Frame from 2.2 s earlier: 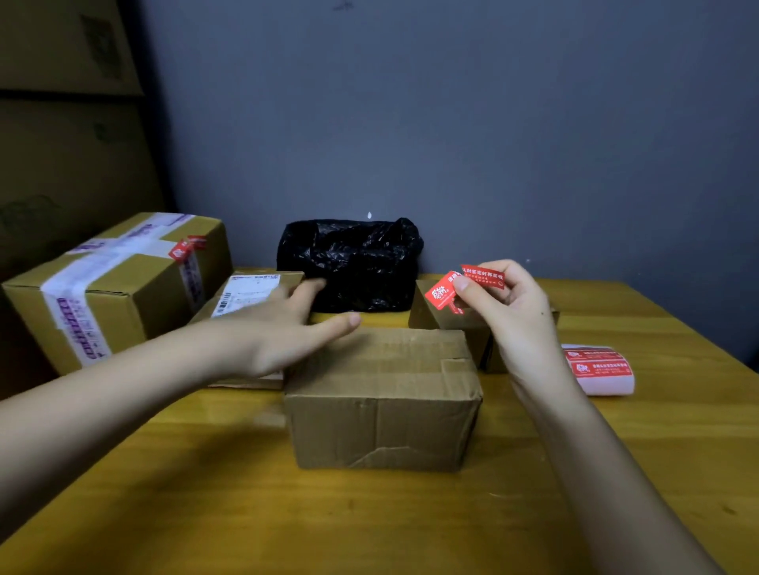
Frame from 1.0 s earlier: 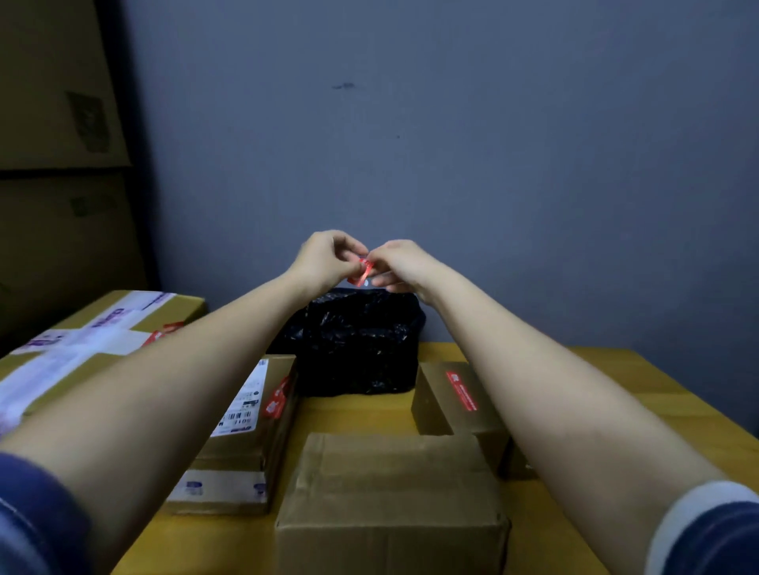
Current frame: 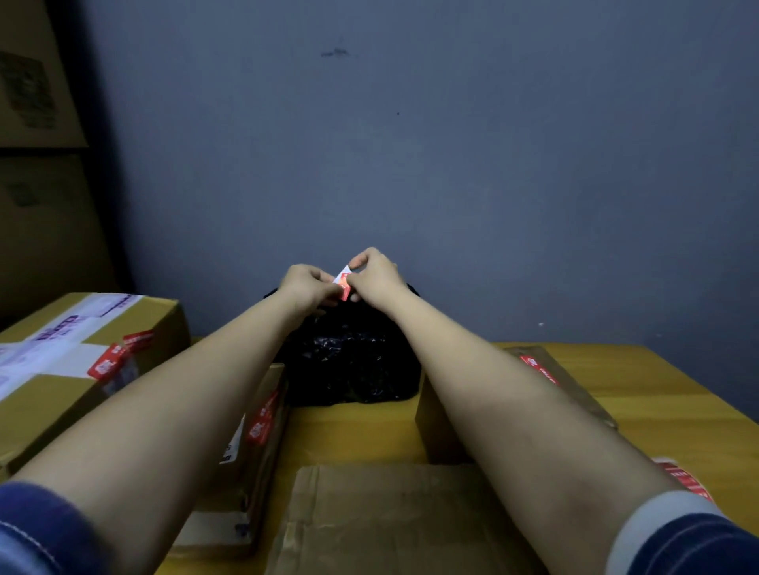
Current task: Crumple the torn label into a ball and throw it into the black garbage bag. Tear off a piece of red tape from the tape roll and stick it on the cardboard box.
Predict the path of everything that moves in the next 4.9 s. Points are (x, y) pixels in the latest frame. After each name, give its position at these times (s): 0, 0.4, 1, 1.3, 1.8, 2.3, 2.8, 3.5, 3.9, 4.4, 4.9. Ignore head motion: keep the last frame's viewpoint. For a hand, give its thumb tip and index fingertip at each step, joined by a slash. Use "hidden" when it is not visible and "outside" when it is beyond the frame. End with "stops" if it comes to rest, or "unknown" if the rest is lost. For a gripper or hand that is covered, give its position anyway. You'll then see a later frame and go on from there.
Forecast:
torn red label: (344, 282) (347, 293) (348, 316) hidden hidden hidden hidden hidden hidden hidden hidden
roll of red labels: (684, 479) (684, 479) (684, 479) (684, 479) (684, 479) (684, 479) (656, 486) (671, 501) (663, 496) (660, 502) (663, 505)
left hand: (341, 291)/(340, 291) (349, 289)/(346, 287) (332, 299)/(332, 306) (332, 304)/(328, 317) (412, 268)/(403, 276) (709, 357)/(710, 343) (738, 538)/(664, 477) (665, 510)/(674, 475) (651, 501)/(670, 471) (661, 513)/(657, 461) (665, 516)/(660, 473)
right hand: (355, 279)/(350, 273) (348, 285)/(338, 288) (348, 313)/(346, 313) (354, 309)/(353, 313) (433, 283)/(424, 292) (694, 373)/(705, 402) (683, 467)/(695, 457) (710, 512)/(695, 474) (702, 510)/(698, 479) (698, 505)/(697, 473) (698, 507)/(705, 488)

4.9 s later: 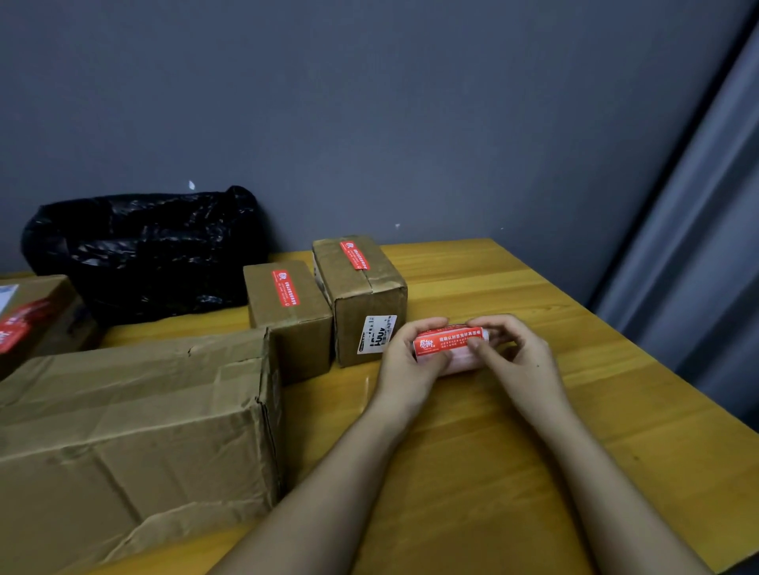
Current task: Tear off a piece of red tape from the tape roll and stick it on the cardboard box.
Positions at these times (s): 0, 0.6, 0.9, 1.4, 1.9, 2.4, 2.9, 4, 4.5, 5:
roll of red labels: (451, 349) (452, 351) (451, 349) (451, 351) (446, 347) (450, 348) (453, 350) (405, 373) stops
fresh red label strip: (448, 340) (450, 342) (447, 340) (448, 341) (444, 344) (451, 344) (477, 321) (245, 221) (142, 292) (161, 357)
left hand: (447, 355)/(444, 321) (456, 357)/(445, 324) (446, 357)/(443, 324) (447, 356)/(445, 324) (450, 350)/(443, 319) (444, 355)/(445, 322) (466, 367)/(443, 310) (167, 209)/(146, 232) (43, 261)/(35, 294) (89, 334)/(57, 359)
right hand: (469, 342)/(468, 324) (469, 343)/(467, 323) (472, 339)/(471, 324) (471, 339)/(474, 324) (470, 341)/(476, 339) (480, 341)/(481, 337) (505, 318)/(510, 317) (300, 206)/(299, 207) (173, 257)/(175, 275) (171, 338)/(187, 350)

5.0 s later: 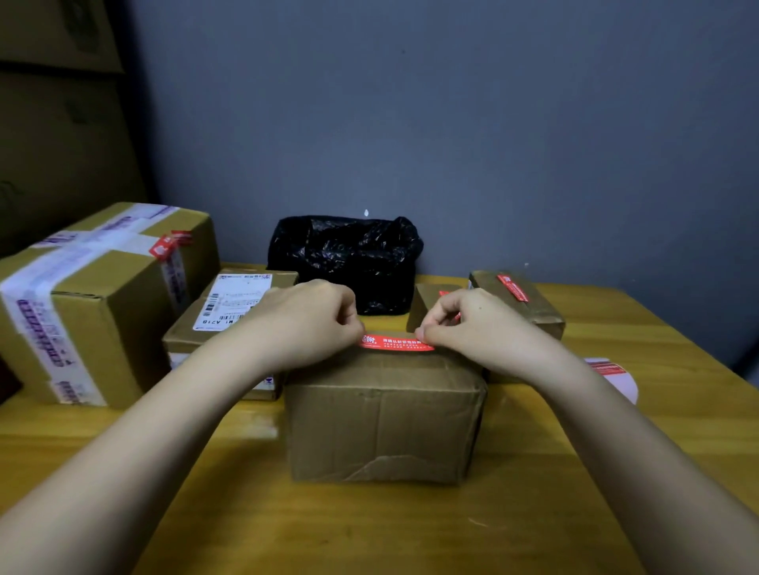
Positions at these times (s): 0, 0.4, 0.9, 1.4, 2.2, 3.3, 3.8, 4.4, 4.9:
fresh red label strip: (395, 343) (391, 350) (389, 356) (388, 358) (387, 360) (386, 358) (348, 311) (366, 274) (382, 289)
plain creased cardboard box: (384, 407) (384, 407) (384, 407) (384, 407) (384, 407) (383, 413) (373, 396) (360, 336) (384, 343)
left hand: (364, 317)/(347, 330) (363, 325)/(344, 335) (362, 327)/(344, 338) (363, 329)/(342, 332) (366, 415)/(374, 319) (367, 425)/(386, 322) (329, 384)/(345, 285) (397, 304)/(338, 250) (420, 319)/(353, 270)
right hand: (411, 330)/(417, 341) (404, 336)/(410, 344) (399, 342)/(407, 352) (402, 341)/(415, 339) (405, 413)/(404, 325) (417, 402)/(421, 308) (427, 305)/(431, 255) (429, 315)/(437, 284) (428, 345)/(437, 300)

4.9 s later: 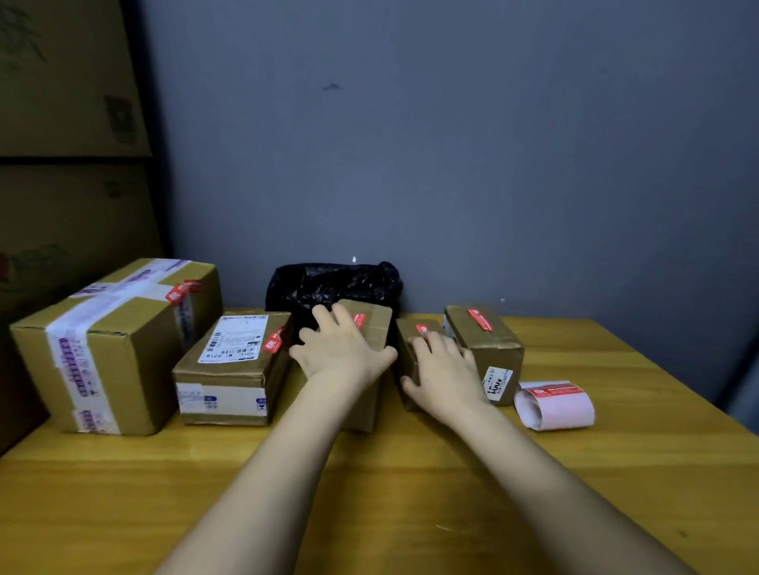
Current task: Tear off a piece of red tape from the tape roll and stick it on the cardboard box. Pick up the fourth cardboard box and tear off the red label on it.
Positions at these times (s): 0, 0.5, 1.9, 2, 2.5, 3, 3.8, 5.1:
cardboard box with shipping label and printed tape: (235, 366) (235, 366) (219, 369) (212, 367) (227, 364) (209, 330) (350, 253) (370, 248)
curled red label: hidden hidden hidden hidden hidden hidden (368, 329) (371, 291)
left hand: (390, 347)/(334, 307) (387, 380)/(353, 310) (269, 349)/(210, 322) (263, 357)/(209, 328) (273, 353)/(215, 322) (254, 325)/(189, 279) (261, 232)/(316, 242) (318, 256)/(319, 261)
right hand: (400, 370)/(409, 331) (407, 371)/(406, 332) (255, 322)/(256, 295) (235, 339)/(255, 308) (258, 345)/(282, 347) (268, 310)/(286, 316) (438, 243)/(447, 227) (438, 246)/(434, 243)

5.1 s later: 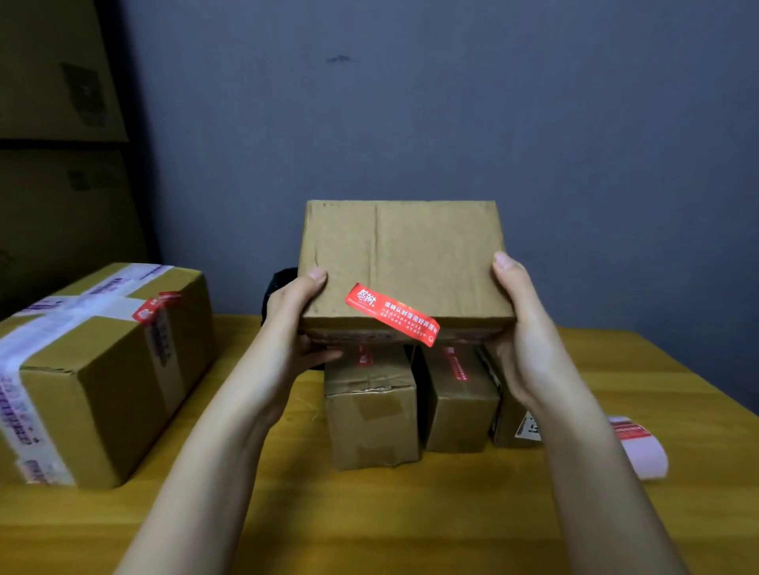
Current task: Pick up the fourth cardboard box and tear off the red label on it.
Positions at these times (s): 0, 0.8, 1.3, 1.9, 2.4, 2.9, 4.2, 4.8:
cardboard box with shipping label and printed tape: (403, 270) (406, 268) (397, 267) (389, 250) (369, 234) (366, 248) (363, 254) (428, 269)
curled red label: (393, 314) (392, 280) (390, 273) (410, 272) (401, 282) (400, 287) (448, 262) (555, 188)
left hand: (323, 269)/(325, 273) (318, 260)/(349, 285) (318, 261)/(353, 288) (344, 268)/(320, 261) (335, 271)/(256, 232) (336, 273)/(261, 246) (324, 266)/(268, 258) (303, 247)/(362, 272)
right hand: (487, 259)/(472, 251) (445, 276)/(506, 218) (457, 270)/(471, 268) (442, 275)/(435, 272) (440, 277)/(435, 282) (434, 283)/(435, 290) (483, 258)/(479, 261) (466, 284)/(554, 213)

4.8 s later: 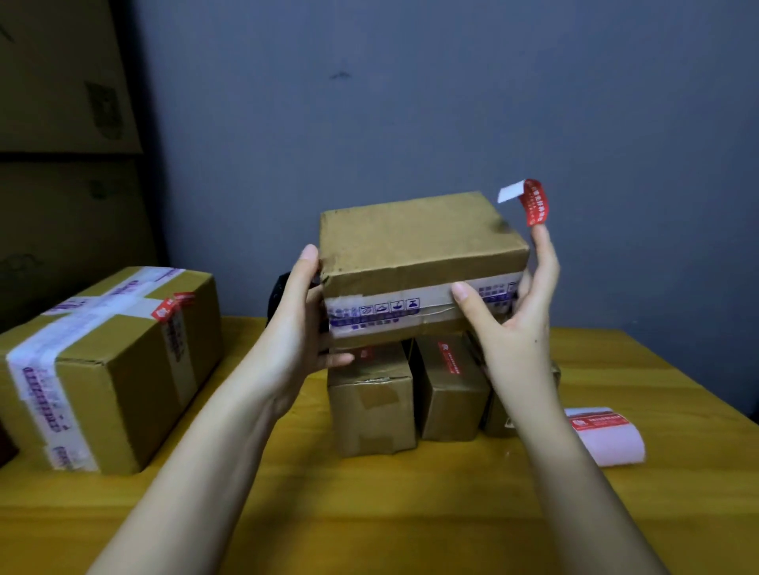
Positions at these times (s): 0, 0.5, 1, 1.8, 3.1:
cardboard box with shipping label and printed tape: (421, 269) (526, 288) (518, 362) (464, 495) (452, 505)
curled red label: (530, 198) (664, 214) (645, 251) (512, 354) (458, 378)
left hand: (311, 250)/(362, 273) (489, 384)/(414, 227) (488, 438)/(418, 262) (419, 505)/(378, 399) (425, 353)/(405, 383)
right hand: (455, 282)/(531, 219) (594, 276)/(660, 237) (611, 306)/(666, 261) (533, 348)/(536, 357) (486, 357)/(499, 379)

